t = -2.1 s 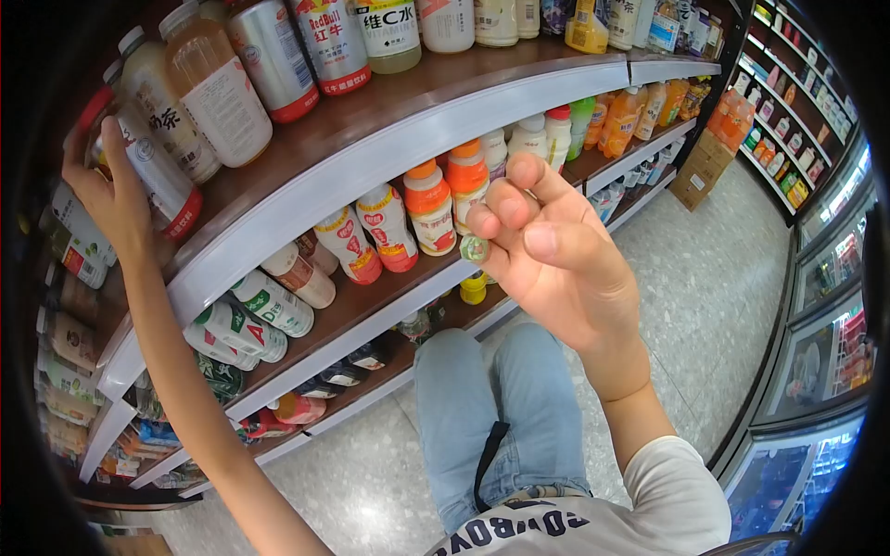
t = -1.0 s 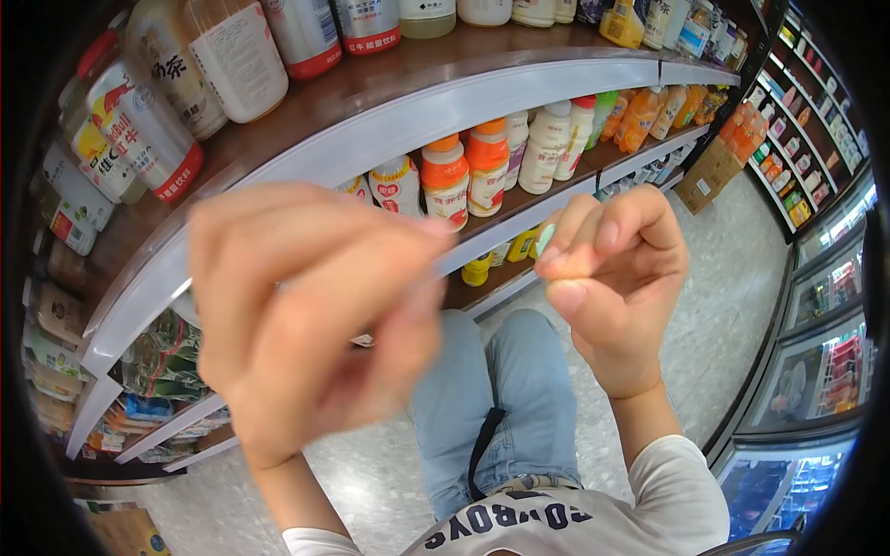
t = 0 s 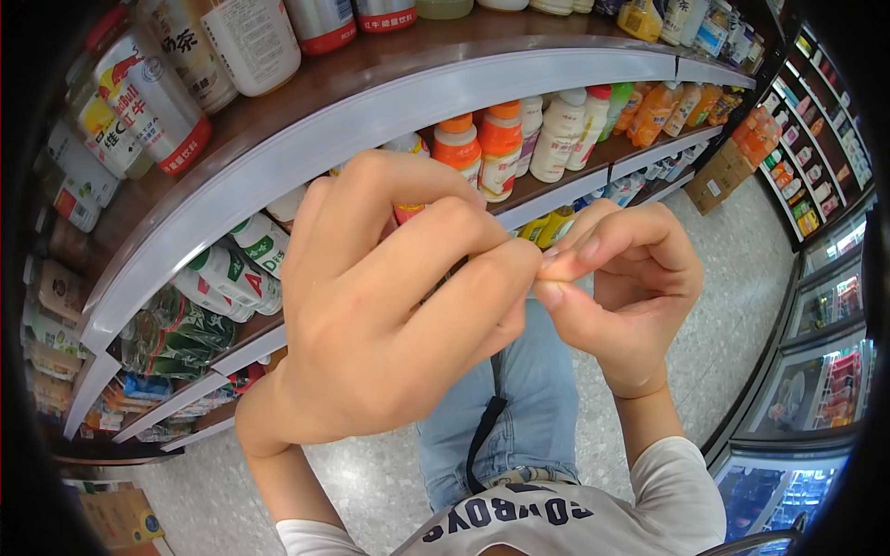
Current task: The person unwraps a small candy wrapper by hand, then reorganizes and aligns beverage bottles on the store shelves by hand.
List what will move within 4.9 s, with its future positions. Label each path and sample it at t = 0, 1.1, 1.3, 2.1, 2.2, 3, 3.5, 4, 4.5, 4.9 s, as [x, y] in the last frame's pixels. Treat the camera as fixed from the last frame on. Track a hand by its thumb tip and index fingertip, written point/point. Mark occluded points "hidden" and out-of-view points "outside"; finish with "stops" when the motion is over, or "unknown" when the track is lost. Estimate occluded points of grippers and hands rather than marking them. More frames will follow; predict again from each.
silver Red Bull bottle with red cap: [321, 24] [321, 24] [321, 24] [321, 24] [321, 24] outside [244, 18] outside stops
lemon vitamin C water bottle: [445, 8] [445, 8] [445, 8] [445, 8] [445, 8] [445, 8] [445, 8] [445, 8] outside outside
amber drink bottle with white label: [250, 39] [250, 39] [250, 39] [250, 39] [250, 39] [250, 39] [250, 39] [250, 39] [322, 11] outside
left hand: [466, 281]/[514, 251] [586, 276]/[586, 247] [577, 258]/[586, 233] [227, 53]/[211, 88] [222, 52]/[207, 85] [283, 47]/[273, 33] [137, 80]/[121, 72] [264, 21]/outside outside outside
right hand: [534, 298]/[574, 249] [616, 301]/[671, 234] [624, 301]/[674, 230] outside outside outside outside outside outside outside

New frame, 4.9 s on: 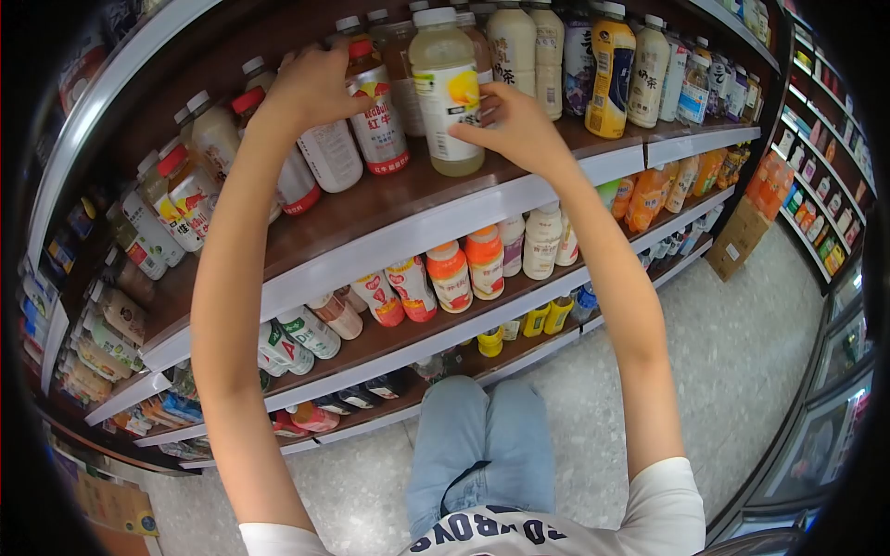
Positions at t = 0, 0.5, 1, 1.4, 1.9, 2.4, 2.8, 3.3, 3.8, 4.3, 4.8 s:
lemon vitamin C water bottle: [448, 95] [459, 98] [416, 105] [368, 121] [322, 130] [322, 130] [322, 130] [322, 130] [322, 130] hidden hidden
amber drink bottle with white label: [328, 142] [317, 126] [339, 122] [370, 109] [370, 109] [370, 109] [370, 109] [370, 109] [370, 109] hidden hidden
left hand: [368, 96]/[344, 40] [407, 79]/[384, 26] [326, 126]/[335, 58] [288, 21]/[288, 7] [318, 217]/[307, 201] [304, 234]/[293, 247] [300, 234]/[291, 253] [296, 234]/[290, 257] [288, 238]/[296, 234] [297, 292]/[300, 266] outside
right hand: [452, 134]/[473, 95] [470, 141]/[479, 102] [426, 154]/[444, 105] [378, 175]/[405, 122] [332, 228]/[370, 222] outside [530, 474]/[521, 478] [504, 426]/[504, 426] [483, 441]/[487, 441] [602, 539]/[603, 540] [652, 339]/[652, 354]

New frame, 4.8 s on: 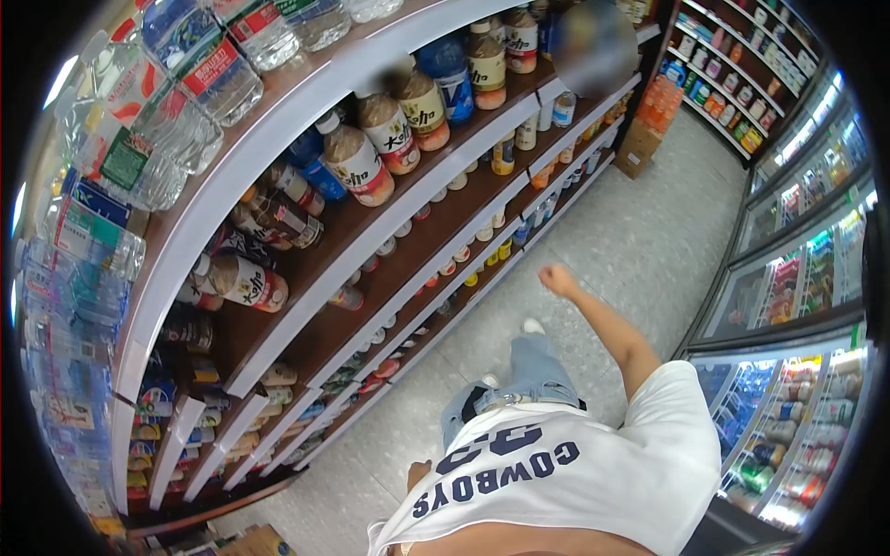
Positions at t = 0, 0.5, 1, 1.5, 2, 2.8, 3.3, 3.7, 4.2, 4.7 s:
yellow and navy drink bottle: [503, 154] [499, 164] [501, 161] [503, 158] [470, 184] hidden hidden [453, 181] stops
cream milk tea bottle: [449, 155] [449, 155] [449, 155] [449, 155] [449, 155] [459, 193] [490, 164] stops
left hand: [436, 461]/[428, 467] [477, 326]/[467, 325] [513, 296]/[503, 299] [513, 284]/[503, 288] [504, 310]/[495, 314] [511, 321]/[503, 328] [531, 330]/[520, 343] [525, 343]/[512, 353] [499, 437]/[487, 440] [402, 555]/[389, 552]
right hand: [538, 275]/[542, 278] [455, 140]/[456, 132] [443, 174]/[438, 164] [512, 158]/[517, 143] [467, 174]/[466, 161] [449, 205]/[452, 190] [491, 168]/[493, 148] [550, 337]/[541, 347] [682, 525]/[677, 527] [506, 524]/[512, 526]

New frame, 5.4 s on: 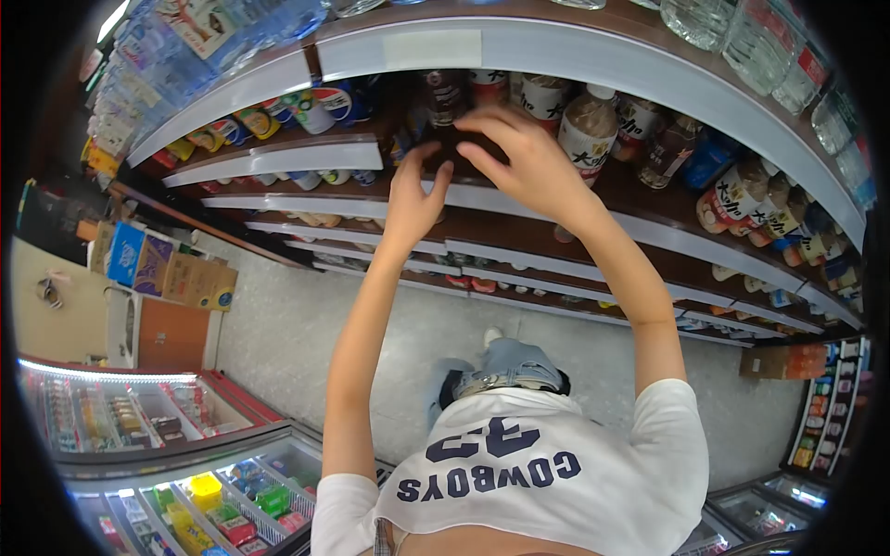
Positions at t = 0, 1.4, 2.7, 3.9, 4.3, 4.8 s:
milk coffee bottle with red and white label: [542, 100] [506, 124] [504, 124] [479, 123] [469, 119] [497, 100]
coffee bottle with beige label: hidden hidden hidden [494, 101] [422, 90] [422, 90]
left hand: [451, 166]/[436, 146] [501, 163]/[447, 112] [469, 129]/[451, 113] [482, 169]/[440, 112] [454, 161]/[425, 129] [481, 147]/[471, 127]
right hand: [466, 152]/[465, 124] [518, 66]/[524, 39] [563, 72]/[566, 47] [510, 53]/[515, 31] [484, 45]/[499, 28] [547, 265]/[550, 265]

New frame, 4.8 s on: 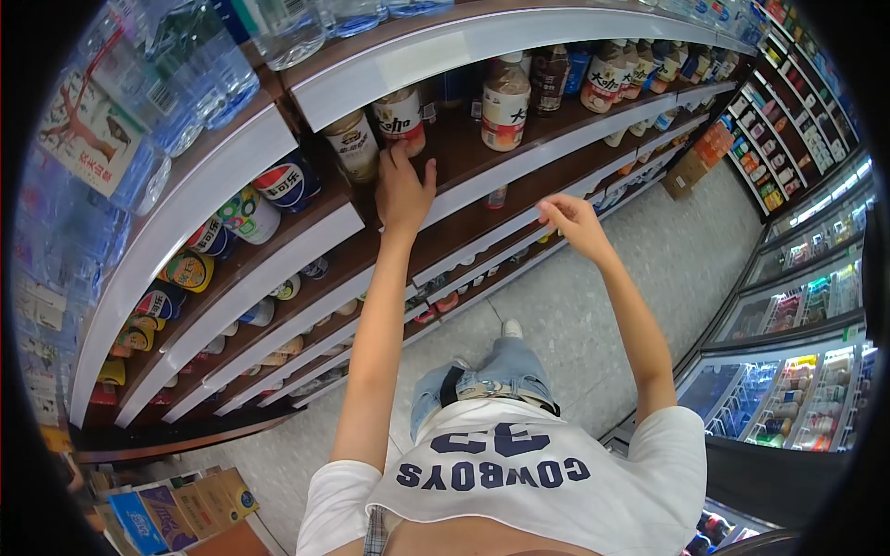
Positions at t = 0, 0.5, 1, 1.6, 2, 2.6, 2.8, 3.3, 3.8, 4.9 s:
milk coffee bottle with red and white label: [505, 104] [492, 106] [413, 132] [427, 129] stops
milk coffee bottle with red and white label: [523, 80] [523, 80] [523, 80] [523, 80] [523, 80] [523, 80] [523, 80] [523, 80] [471, 69] hidden
dark purple bottle with black label: hidden hidden [483, 94] [430, 115] [434, 109] [441, 105] [448, 104] [453, 101] [462, 102] hidden
dark blue drink bottle: hidden hidden hidden [485, 65] [459, 89] [471, 104] [514, 111] [510, 108] [510, 108] [493, 101]
left hand: [427, 158]/[408, 146] [443, 155]/[403, 137] [451, 146]/[379, 135] [492, 131]/[469, 115] [487, 128]/[465, 114] [489, 129]/[463, 119] [500, 125]/[464, 119] [509, 125]/[465, 118] [507, 127]/[459, 120] [462, 154]/[428, 157]
right hand: [542, 207]/[538, 209] [484, 122]/[508, 87] [494, 84]/[513, 59] [468, 104]/[463, 87] [423, 51]/[420, 32] [457, 88]/[453, 65] [514, 92]/[501, 68] [497, 27]/[489, 5] [469, 42]/[465, 19] [500, 124]/[502, 89]

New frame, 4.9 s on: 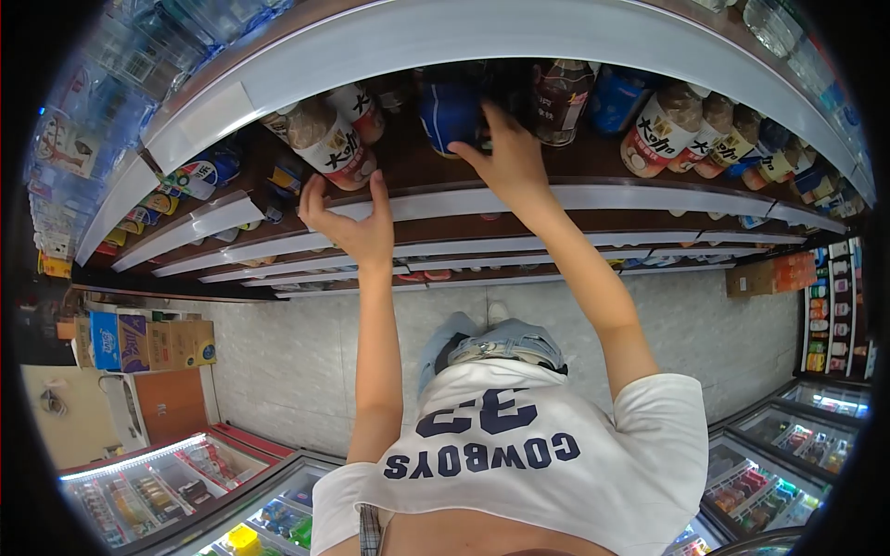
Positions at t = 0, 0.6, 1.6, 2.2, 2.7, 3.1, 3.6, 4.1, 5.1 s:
milk coffee bottle with red and white label: [331, 145] [308, 142] [306, 144] [305, 146] [301, 145] [301, 149] [372, 122] [411, 102] hidden
milk coffee bottle with red and white label: hidden hidden [484, 117] [506, 116] [506, 116] [506, 116] [506, 116] [508, 113] [342, 139]
dark blue drink bottle: [452, 114] [416, 92] [416, 92] [409, 113] [362, 115] [351, 113] [351, 113] [351, 113] hidden
dark brown tea bottle with orange cap: [562, 100] [562, 100] [562, 100] [562, 100] [562, 100] [562, 100] [562, 100] [568, 103] [392, 132]
left hand: [377, 174]/[315, 177] [328, 179]/[305, 174] [320, 187]/[301, 175] [328, 186]/[301, 176] [324, 191]/[299, 176] [331, 182]/[302, 173] [400, 154]/[370, 160] [536, 152]/[472, 94] [359, 166]/[318, 151]
right hand: [451, 146]/[481, 98] [353, 135]/[364, 109] [430, 130]/[453, 103] [399, 140]/[437, 88] [352, 145]/[388, 96] [480, 235]/[483, 225] [570, 152]/[577, 138] [549, 138]/[588, 93] [415, 173]/[437, 127]

